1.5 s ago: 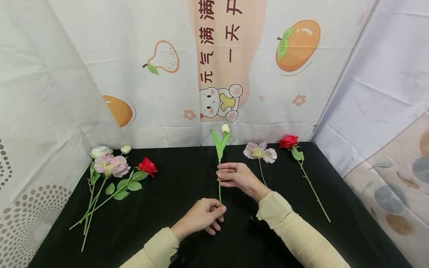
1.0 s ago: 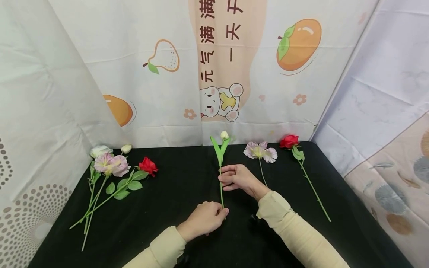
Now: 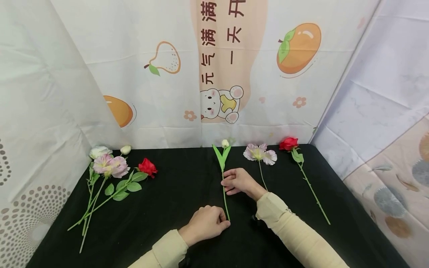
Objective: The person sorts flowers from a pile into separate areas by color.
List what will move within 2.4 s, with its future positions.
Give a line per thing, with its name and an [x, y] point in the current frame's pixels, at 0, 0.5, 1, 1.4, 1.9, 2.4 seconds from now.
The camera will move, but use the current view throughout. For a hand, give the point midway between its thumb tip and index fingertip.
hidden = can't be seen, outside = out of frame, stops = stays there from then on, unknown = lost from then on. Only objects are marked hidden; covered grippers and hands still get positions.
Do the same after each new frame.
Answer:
left hand: [231, 227] [230, 228] [230, 227] [230, 227] [224, 225] [173, 202]

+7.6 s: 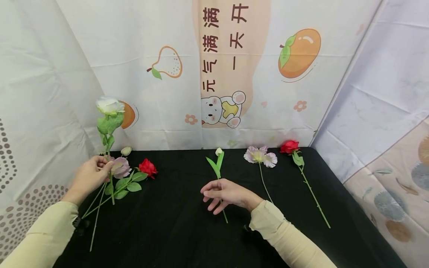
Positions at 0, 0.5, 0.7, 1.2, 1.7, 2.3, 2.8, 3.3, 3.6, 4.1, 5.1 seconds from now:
white rose: [109, 148] [137, 147] [148, 147] [169, 150] [176, 155] [179, 162] [181, 169] [182, 177] [182, 179] stops
left hand: [113, 164] [142, 163] [153, 162] [174, 163] [181, 167] [183, 169] [184, 173] [183, 179] [183, 182] stops
right hand: [206, 195] [193, 186] [184, 187] [178, 192] [179, 195] [181, 202] [182, 207] [181, 211] [181, 213] [182, 214] [180, 209]

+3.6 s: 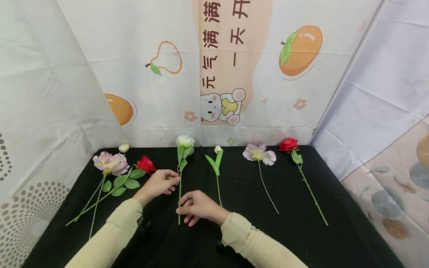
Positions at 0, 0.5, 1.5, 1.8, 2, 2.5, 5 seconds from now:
left hand: [182, 180] [181, 178] [180, 181] [179, 182] [178, 182] [176, 182] [104, 186]
right hand: [180, 211] [181, 212] [179, 207] [179, 207] [178, 207] [177, 207] [175, 200]

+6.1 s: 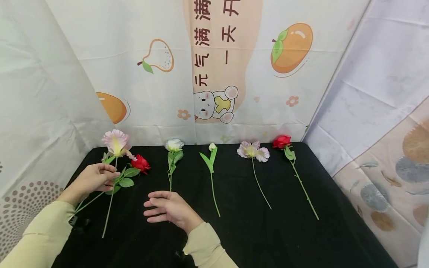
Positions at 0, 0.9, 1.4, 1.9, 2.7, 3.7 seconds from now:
pink ruffled flower: [115, 173] [137, 172] [142, 172] [148, 171] [171, 159] [222, 161]
left hand: [120, 174] [142, 171] [147, 170] [153, 169] [162, 172] [125, 184]
right hand: [150, 200] [137, 200] [142, 199] [150, 197] [181, 183] [240, 177]

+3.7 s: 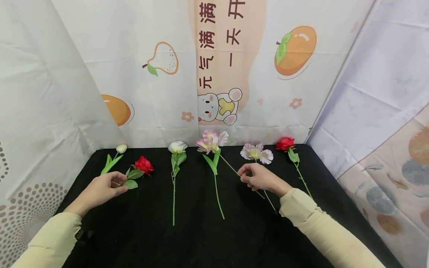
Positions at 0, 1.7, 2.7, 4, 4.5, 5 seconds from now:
pink ruffled flower: [227, 162] [256, 169] stops
white tulip: [101, 176] [101, 176] [104, 177] hidden [109, 173] [129, 170]
left hand: [129, 186] [96, 195] [94, 197] unknown
right hand: [244, 179] [272, 188] [270, 186] [261, 183] [259, 183] [256, 184]

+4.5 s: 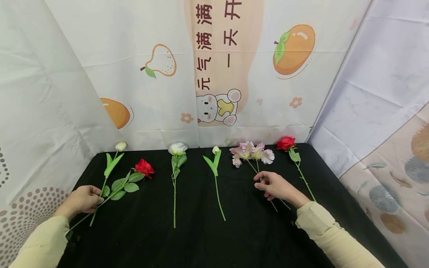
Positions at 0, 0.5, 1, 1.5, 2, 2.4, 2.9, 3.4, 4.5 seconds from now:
white tulip: [106, 179] [126, 174] [141, 166] [161, 160] [186, 153] [199, 146] [200, 153] [203, 153] [215, 170]
left hand: [103, 198] [127, 192] [149, 186] [170, 180] [196, 175] [209, 169] [209, 164] [212, 165] [205, 183]
right hand: [259, 184] [256, 185] [252, 186] [239, 191] [218, 197] [211, 197] [213, 201] [216, 196] [235, 203]

